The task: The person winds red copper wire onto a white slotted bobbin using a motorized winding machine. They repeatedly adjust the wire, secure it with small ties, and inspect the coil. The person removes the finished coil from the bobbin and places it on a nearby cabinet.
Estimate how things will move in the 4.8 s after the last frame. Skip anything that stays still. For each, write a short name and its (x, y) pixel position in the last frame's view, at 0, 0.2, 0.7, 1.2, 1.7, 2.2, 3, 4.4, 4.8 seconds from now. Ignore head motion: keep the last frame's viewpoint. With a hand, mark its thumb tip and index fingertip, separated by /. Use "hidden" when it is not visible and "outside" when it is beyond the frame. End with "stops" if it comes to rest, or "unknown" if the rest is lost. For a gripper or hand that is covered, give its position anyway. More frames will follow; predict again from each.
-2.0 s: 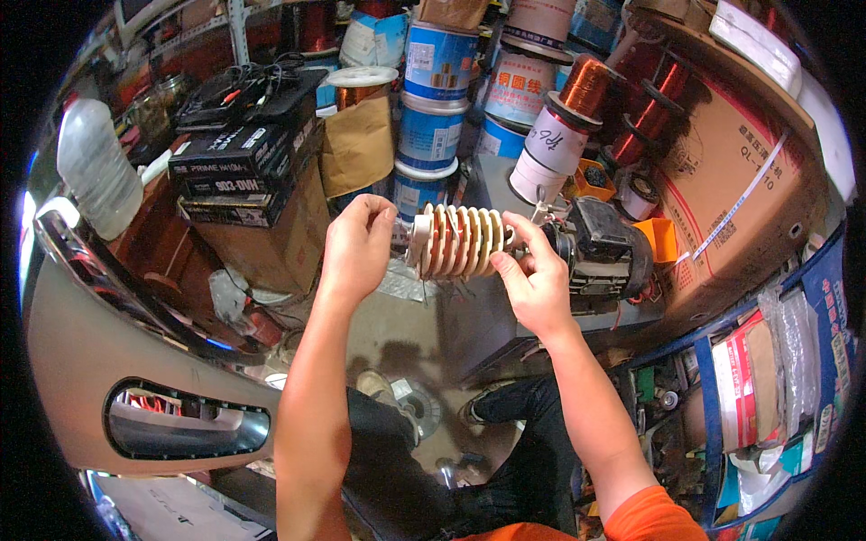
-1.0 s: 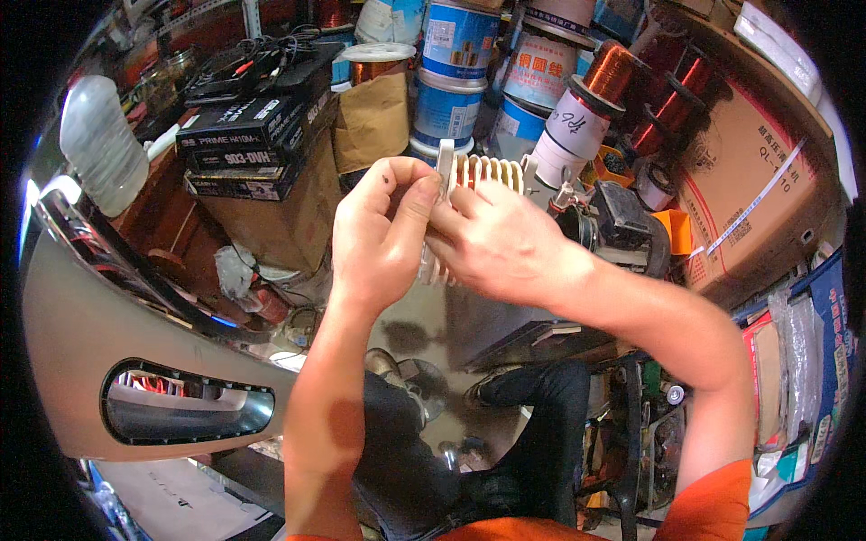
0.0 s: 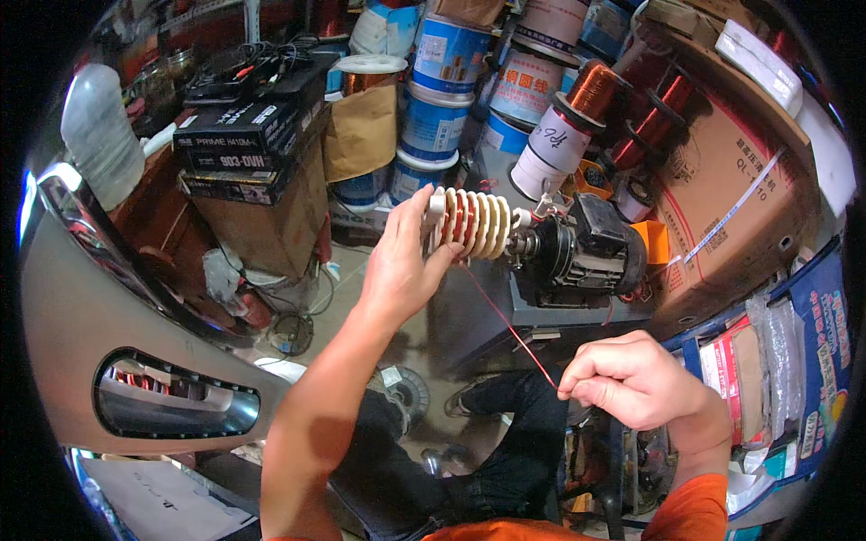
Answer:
red copper wire coil: (460, 223) (453, 216) (460, 214) (457, 219) (453, 230) (461, 195) (453, 204) (393, 225) (391, 228)
white slotted bobbin half: (476, 223) (472, 211) (469, 209) (470, 210) (455, 216) (477, 189) (467, 190) (409, 179) (410, 180)
white slotted bobbin half: (454, 267) (461, 265) (454, 268) (454, 264) (456, 267) (450, 275) (446, 277) (396, 277) (402, 279)
white metal clamp bar: (436, 210) (431, 194) (428, 194) (428, 199) (435, 189) (438, 183) (424, 216) (373, 197) (375, 200)
white winding arm with rods: (520, 218) (513, 201) (510, 198) (510, 201) (515, 193) (519, 184) (507, 187) (435, 229) (439, 230)
left hand: (451, 250)/(426, 192) (453, 246)/(442, 199) (459, 250)/(450, 242) (445, 259)/(437, 250) (453, 250)/(447, 240) (450, 245)/(444, 234) (423, 239)/(433, 227) (367, 226)/(387, 235) (371, 230)/(389, 238)
right hand: (578, 396)/(570, 394) (573, 425)/(563, 424) (643, 379)/(622, 373) (592, 170)/(581, 159) (477, 225)/(459, 207) (451, 249)/(444, 242) (439, 225)/(427, 220) (624, 297)/(628, 291) (625, 291)/(630, 289)

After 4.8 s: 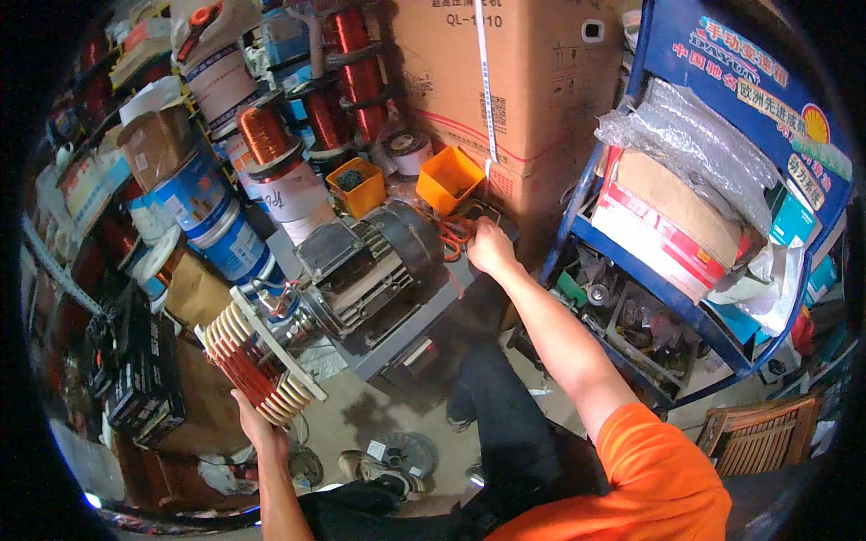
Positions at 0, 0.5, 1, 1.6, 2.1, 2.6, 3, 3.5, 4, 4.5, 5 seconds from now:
red copper wire coil: (246, 375) (249, 367) (251, 367) (255, 364) (272, 351) (279, 356) (285, 362) (245, 316) (261, 357) (256, 365) (258, 366)
white slotted bobbin half: (227, 333) (233, 327) (232, 328) (239, 324) (246, 315) (237, 314) (230, 314) (248, 305) (239, 317) (239, 323) (238, 325)
white slotted bobbin half: (286, 400) (288, 398) (291, 398) (292, 397) (307, 381) (308, 379) (308, 380) (321, 379) (298, 387) (292, 395) (293, 397)
white metal clamp bar: (221, 368) (228, 366) (230, 370) (235, 369) (254, 359) (245, 344) (249, 349) (244, 337) (249, 371) (245, 378) (246, 379)
white winding arm with rods: (277, 344) (284, 341) (285, 342) (294, 342) (307, 319) (332, 342) (335, 347) (356, 354) (299, 327) (292, 339) (295, 340)
small metal wrench: hidden (479, 222) (465, 206) (444, 180) (223, 375) (223, 368) (250, 343) (305, 295) (400, 222) hidden hidden
left hand: (234, 391)/(254, 380) (239, 388)/(260, 377) (239, 387)/(263, 378) (244, 390)/(263, 379) (253, 376)/(277, 371) (254, 372)/(277, 368) (266, 380)/(283, 374) (268, 378)/(287, 375) (246, 363)/(255, 371) (251, 374)/(256, 369) (254, 383)/(254, 369)
right hand: (473, 236)/(479, 228) (481, 225)/(486, 218) (467, 218)/(465, 211) (473, 176)/(475, 176) (225, 349)/(228, 344) (224, 361)/(223, 357) (246, 370)/(236, 360) (250, 391)/(250, 381) (391, 194)/(399, 200) (472, 224)/(473, 218) (375, 334)/(371, 327)

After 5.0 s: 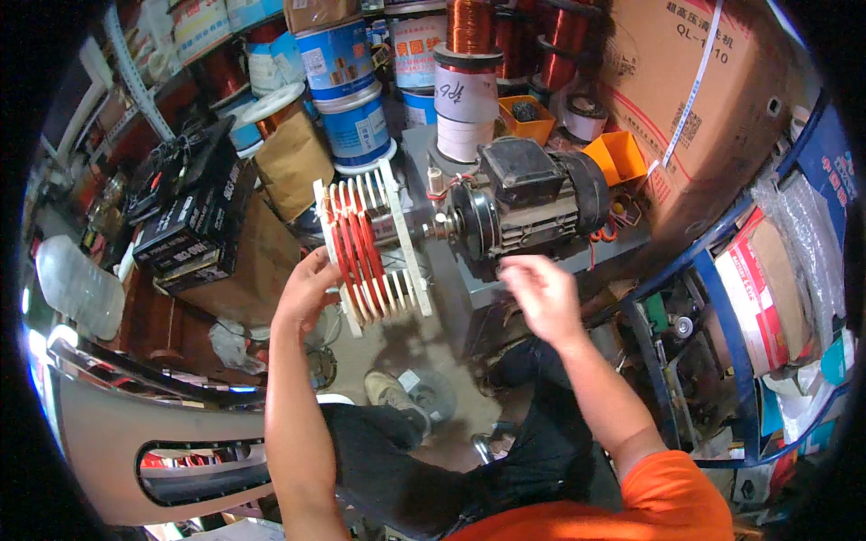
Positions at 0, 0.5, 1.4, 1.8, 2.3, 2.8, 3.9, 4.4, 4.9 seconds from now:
red copper wire coil: (356, 249) (356, 253) (360, 253) (356, 250) (360, 253) (359, 250) (325, 257) (345, 325) (603, 410)
white slotted bobbin half: (355, 197) (352, 199) (354, 197) (356, 196) (360, 200) (359, 200) (320, 220) (344, 230) (617, 367)
white slotted bobbin half: (382, 296) (382, 284) (386, 286) (383, 292) (382, 286) (382, 289) (341, 297) (380, 410) (601, 455)
white metal clamp bar: (336, 257) (331, 249) (335, 250) (334, 255) (336, 262) (335, 263) (302, 272) (286, 283) (587, 402)
left hand: (345, 264)/(348, 250) (326, 244)/(341, 250) (335, 269)/(344, 280) (320, 258)/(329, 236) (337, 268)/(344, 273) (345, 251)/(356, 250) (306, 261)/(322, 258) (332, 373)/(326, 306) (586, 422)/(576, 397)
right hand: (515, 266)/(509, 258) (441, 217)/(425, 242) (447, 237)/(433, 252) (444, 242)/(433, 252) (445, 245)/(448, 250) (442, 249)/(445, 229) (445, 285)/(451, 289) (557, 298)/(521, 252) (632, 370)/(622, 355)

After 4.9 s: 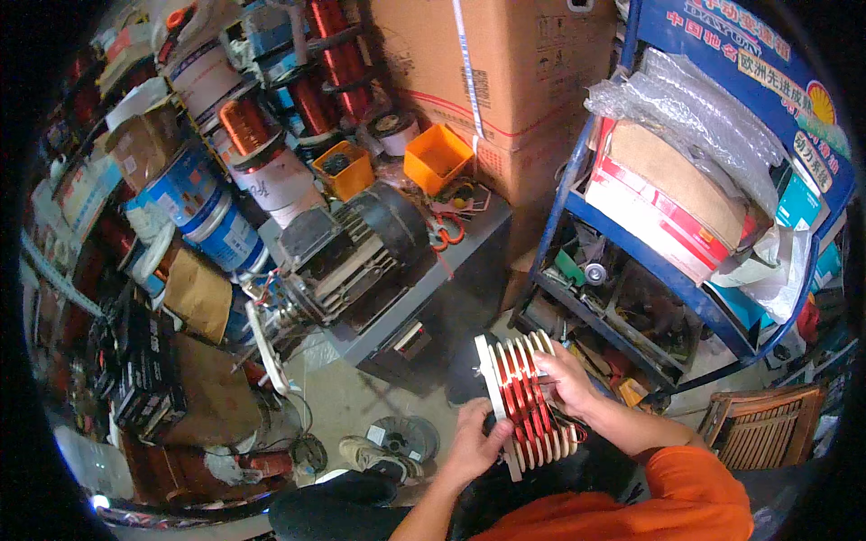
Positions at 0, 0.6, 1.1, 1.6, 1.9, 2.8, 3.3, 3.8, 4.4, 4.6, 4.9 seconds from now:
red copper wire coil: (525, 403) (529, 405) (529, 399) (536, 381) (528, 390) (509, 413) (518, 426) (522, 433) (510, 423) (510, 423) (498, 418)
white slotted bobbin half: (521, 357) (525, 361) (526, 355) (540, 340) (530, 350) (511, 372) (527, 389) (532, 401) (541, 408) (547, 406) (557, 366)
white slotted bobbin half: (545, 445) (545, 439) (541, 435) (544, 423) (540, 432) (525, 450) (531, 467) (531, 472) (528, 468) (525, 471) (520, 463)
white metal clamp bar: (498, 406) (493, 401) (491, 390) (463, 246) (404, 200) (436, 200) stops
left hand: (509, 423)/(495, 401) (495, 376)/(510, 393) (502, 411)/(489, 410) (451, 244)/(463, 252) (431, 200)/(409, 201) (512, 427)/(526, 410) (537, 447)/(539, 439) (536, 450)/(541, 446) (528, 447)/(532, 440) (526, 450)/(529, 443) (513, 445)/(517, 437)
right hand: (535, 355)/(525, 341) (545, 363)/(538, 344) (548, 352)/(540, 341) (561, 338)/(550, 333) (552, 344)/(542, 340) (521, 371)/(526, 358) (544, 376)/(537, 379) (541, 405)/(543, 381) (542, 427)/(534, 388) (559, 418)/(537, 383) (585, 357)/(553, 322)

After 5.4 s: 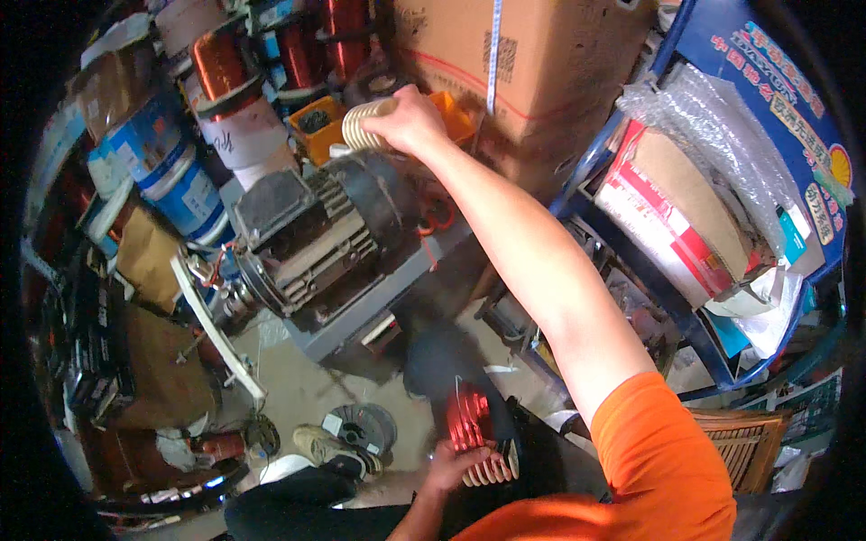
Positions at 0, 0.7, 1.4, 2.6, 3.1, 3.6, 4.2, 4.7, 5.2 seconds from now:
red copper wire coil: (468, 421) (437, 403) (503, 422) (500, 439) (492, 423) (457, 414) (450, 408) (435, 407) (476, 430)
white slotted bobbin half: (368, 124) (418, 160) stops
white slotted bobbin half: (490, 467) (467, 452) (527, 388) (510, 411) (516, 412) (514, 414) (399, 98) (366, 133) (362, 138)
left hand: (485, 451)/(488, 443) (438, 414)/(456, 408) (464, 485)/(480, 434) (499, 449)/(510, 456) (504, 450)/(502, 451) (481, 439)/(478, 441) (479, 432)/(474, 432) (466, 440)/(456, 434) (498, 465)/(483, 444)
right hand: (366, 128)/(399, 106) (507, 472)/(476, 420) (560, 351)/(525, 363) (533, 393)/(518, 396) (519, 424)/(514, 398) (535, 409)/(514, 392) (428, 79)/(432, 80) (362, 98)/(389, 89) (512, 368)/(456, 428)

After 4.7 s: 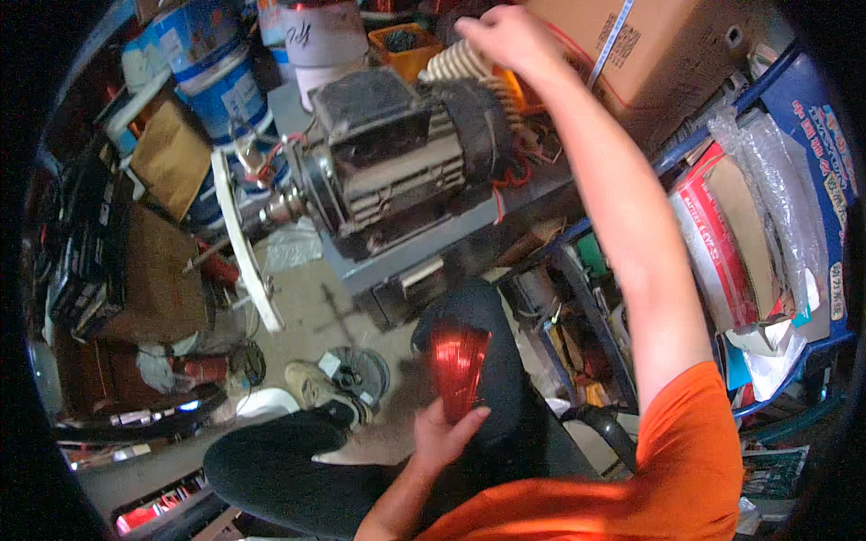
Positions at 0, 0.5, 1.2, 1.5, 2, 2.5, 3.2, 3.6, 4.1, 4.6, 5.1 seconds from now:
red copper wire coil: (459, 369) (502, 400) (468, 400) (455, 383) (430, 400) (438, 404) (448, 400) (450, 404) (446, 405) (465, 404) (458, 403)
left hand: (485, 409)/(476, 402) (509, 441)/(500, 416) (470, 423)/(491, 412) (474, 421)/(474, 411) (458, 443)/(463, 433) (459, 439)/(461, 443) (466, 444)/(470, 436) (470, 443)/(473, 434) (468, 442)/(468, 451) (482, 449)/(481, 441) (480, 447)/(479, 440)
right hand: (464, 28)/(488, 30) (557, 343)/(490, 396) (470, 465)/(459, 446) (478, 451)/(474, 444) (478, 430)/(477, 396) (465, 417)/(467, 407) (486, 412)/(485, 386) (480, 392)/(483, 387) (467, 431)/(466, 419) (487, 354)/(491, 349) (487, 430)/(480, 401)

